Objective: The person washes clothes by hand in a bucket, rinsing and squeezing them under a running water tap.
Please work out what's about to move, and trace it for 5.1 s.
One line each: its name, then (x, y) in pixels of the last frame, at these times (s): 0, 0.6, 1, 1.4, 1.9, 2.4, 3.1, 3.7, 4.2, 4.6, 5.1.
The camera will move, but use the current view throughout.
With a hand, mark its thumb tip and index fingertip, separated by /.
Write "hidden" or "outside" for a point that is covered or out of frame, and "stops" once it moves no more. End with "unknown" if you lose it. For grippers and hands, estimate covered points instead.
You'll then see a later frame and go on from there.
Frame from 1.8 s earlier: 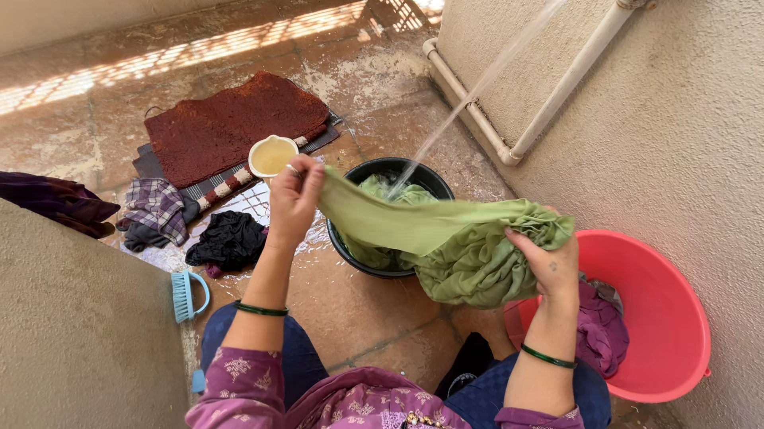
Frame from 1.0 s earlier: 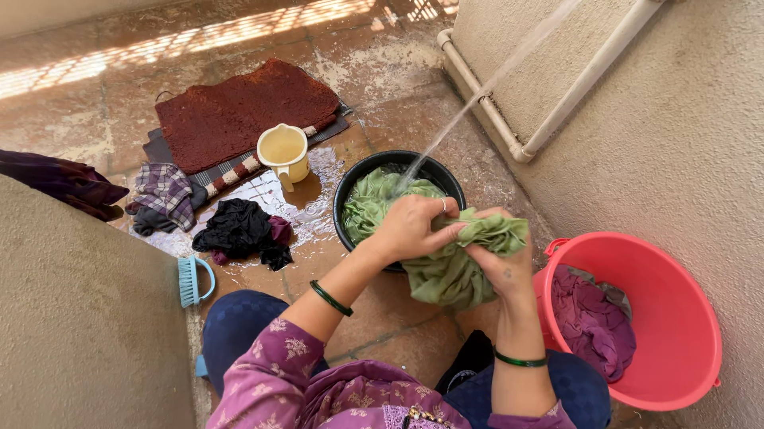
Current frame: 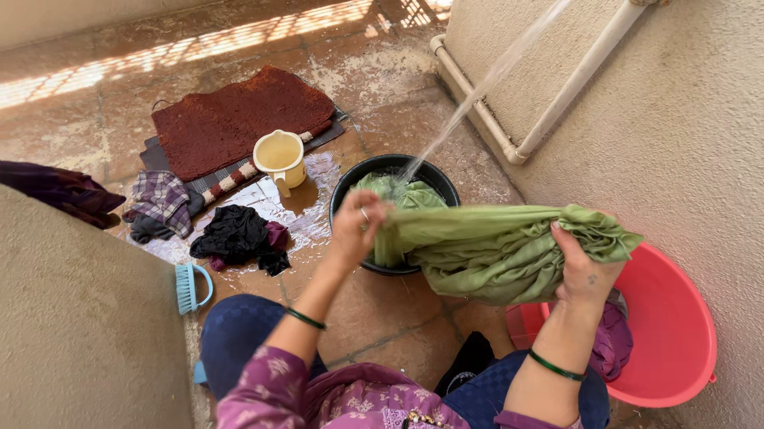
light green cloth: (483, 244) (438, 248) (454, 237) (460, 240) (405, 239) (426, 176) (401, 208) (403, 207) (407, 211) (408, 227) (424, 212)
left hand: (382, 214)/(388, 208) (459, 208)/(456, 192) (401, 238)/(402, 229) (387, 266)/(387, 259) (422, 224)/(424, 215) (352, 210)/(348, 191) (392, 251)/(390, 219) (389, 246)/(381, 237) (391, 245)/(391, 206) (404, 246)/(399, 238) (407, 266)/(386, 201)
right hand: (555, 226)/(582, 216) (454, 247)/(472, 221) (502, 224)/(526, 206) (519, 216)/(544, 205) (396, 264)/(410, 215) (438, 146)/(460, 127) (406, 239)/(406, 223) (408, 210)/(410, 197) (423, 219)/(417, 196) (414, 227)/(417, 212) (450, 197)/(465, 181)

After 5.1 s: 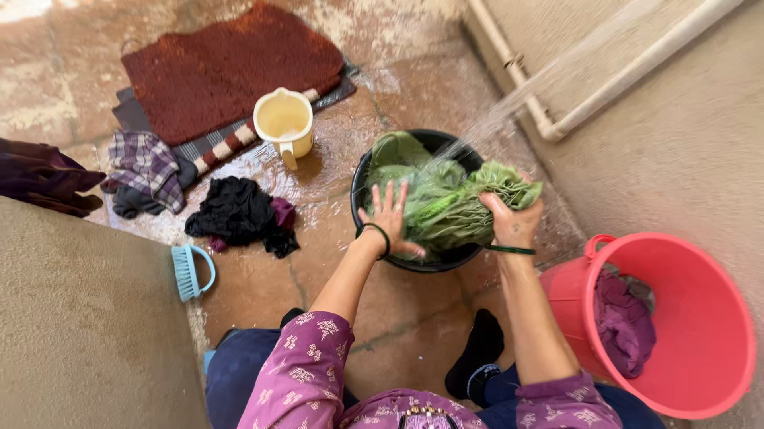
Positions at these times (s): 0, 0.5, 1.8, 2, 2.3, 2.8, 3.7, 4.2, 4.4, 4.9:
light green cloth: (448, 203) (445, 152) (493, 95) (514, 91) (445, 182) (399, 196) (401, 194) (451, 206) (436, 208) (433, 204)
left hand: (421, 258)/(403, 182) (473, 281)/(463, 229) (421, 57)/(470, 20) (441, 58)/outside (444, 228)/(453, 184) (391, 211)/(380, 200) (406, 234)/(398, 209) (455, 219)/(453, 198) (443, 209)/(453, 198) (429, 210)/(440, 183)
right hand: (484, 194)/(503, 175) (452, 113)/(449, 82) (566, 69)/(644, 19) unknown

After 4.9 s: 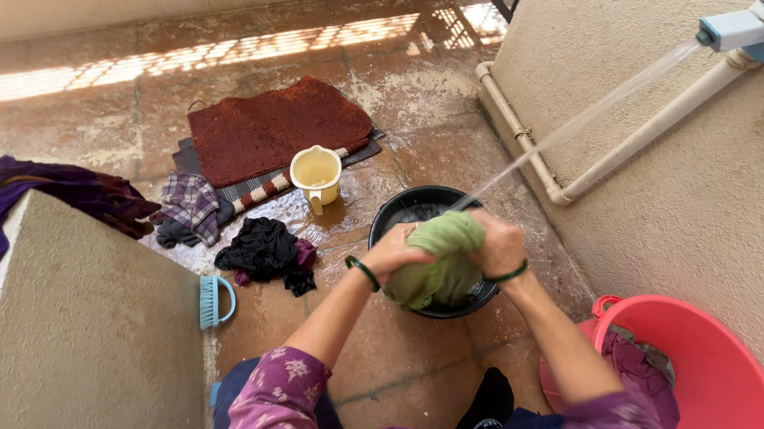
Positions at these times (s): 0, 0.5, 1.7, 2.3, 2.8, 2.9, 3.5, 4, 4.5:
light green cloth: (439, 256) (415, 237) (408, 209) (341, 242) (277, 239) (260, 248) (259, 281) (331, 262) (701, 352)
left hand: (435, 261)/(445, 237) (407, 214)/(404, 187) (329, 240)/(328, 228) (369, 281)/(287, 220) (290, 255)/(184, 216) (266, 259)/(161, 237) (260, 286)/(194, 275) (305, 294)/(228, 235) (385, 301)/(394, 249)
right hand: (457, 234)/(460, 212) (431, 277)/(468, 209) (433, 194)/(444, 176) (347, 223)/(358, 183) (281, 266)/(279, 172) (266, 278)/(253, 186) (276, 308)/(239, 225) (348, 261)/(354, 195) (681, 391)/outside

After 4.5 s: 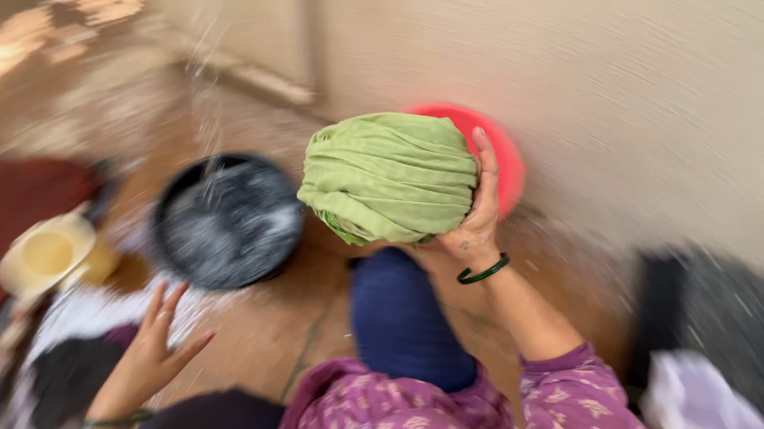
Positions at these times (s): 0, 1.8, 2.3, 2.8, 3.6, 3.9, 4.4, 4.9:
light green cloth: (388, 176) outside outside outside hidden hidden hidden hidden
right hand: (412, 208)/(477, 134) outside outside (669, 370)/(716, 340) (360, 227)/(335, 190) (232, 198)/(214, 139) outside unknown

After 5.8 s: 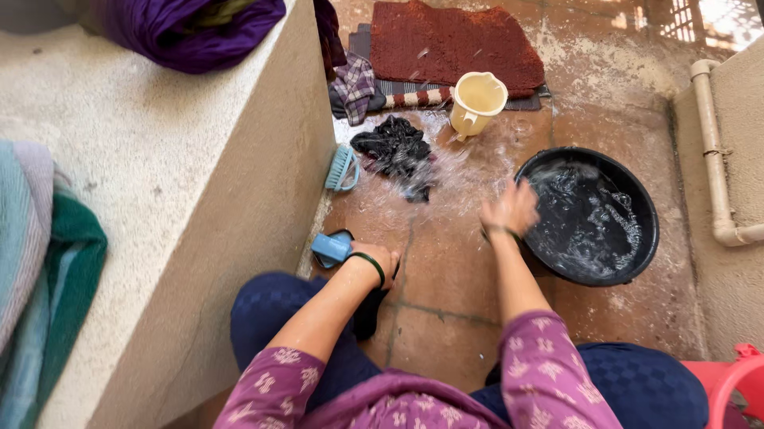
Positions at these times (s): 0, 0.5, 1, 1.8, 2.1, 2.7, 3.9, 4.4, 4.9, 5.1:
black shorts: (400, 155) (400, 155) (394, 156) (424, 247) (448, 244) (452, 264) (419, 234) (419, 234) (419, 234) (411, 237)
blue soap bar: (331, 247) (331, 247) (331, 247) (331, 247) (331, 247) (331, 247) (331, 247) (330, 221) (394, 198) (417, 214)
black soap dish with blue soap residue: (335, 248) (335, 248) (335, 248) (335, 248) (335, 248) (335, 248) (335, 248) (337, 229) (338, 207) (307, 195)
black bucket: (585, 216) (587, 208) (592, 211) (555, 201) stops
left hand: (394, 286)/(394, 254) (410, 226)/(403, 210) (408, 165)/(407, 163) (418, 214)/(420, 215) (440, 214)/(436, 211) (476, 233)/(467, 225) (317, 259)/(268, 279) (306, 251)/(305, 248) (339, 250)/(317, 226) (335, 244)/(310, 225)
right hand: (486, 203)/(507, 184) (541, 257)/(544, 243) (540, 269)/(558, 258) (468, 230)/(459, 228) (460, 253)/(464, 240) (469, 276)/(469, 260) (557, 247)/(580, 242) (354, 242)/(353, 221) (386, 225)/(385, 205) (406, 238)/(406, 219)

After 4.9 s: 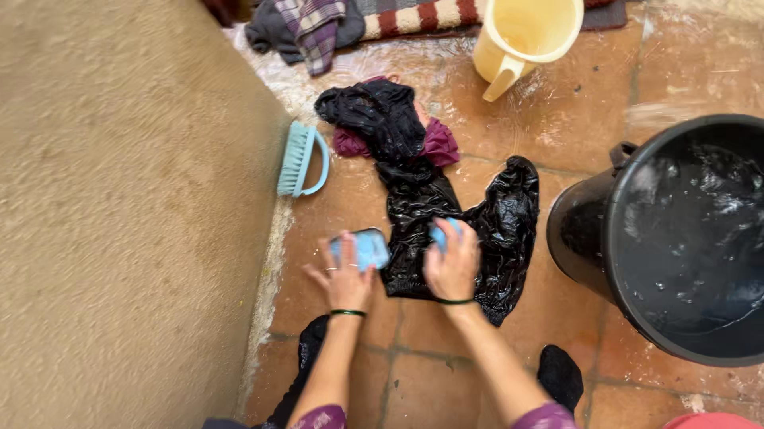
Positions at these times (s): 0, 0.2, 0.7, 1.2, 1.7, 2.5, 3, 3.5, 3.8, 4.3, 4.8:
black shorts: (460, 238) (458, 243) (444, 255) (447, 259) (455, 192) (462, 222) (451, 244) (426, 266) (424, 264) (421, 242) (424, 293)
blue soap bar: (445, 235) (475, 243) (404, 280) (518, 207) (567, 187) (371, 183) (314, 182) stops
black soap dish with blue soap residue: (361, 250) (316, 236) (329, 205) stops
left hand: (363, 261)/(337, 231) (360, 254)/(329, 229) (416, 357)/(417, 327) (408, 251)/(381, 236) (406, 226)/(411, 228) (422, 363)/(425, 341) (410, 364)/(414, 339) (414, 332)/(414, 312) (391, 247)/(377, 223) (431, 242)/(424, 237) (441, 288)/(438, 281)
right hand: (428, 252)/(430, 227) (452, 258)/(456, 236) (406, 267)/(405, 245) (490, 220)/(500, 195) (535, 199)/(540, 170) (362, 206)/(366, 182) (456, 208)/(476, 175) (414, 234)/(423, 210) (452, 260)/(469, 240) (432, 245)/(432, 232) (421, 291)/(432, 279)

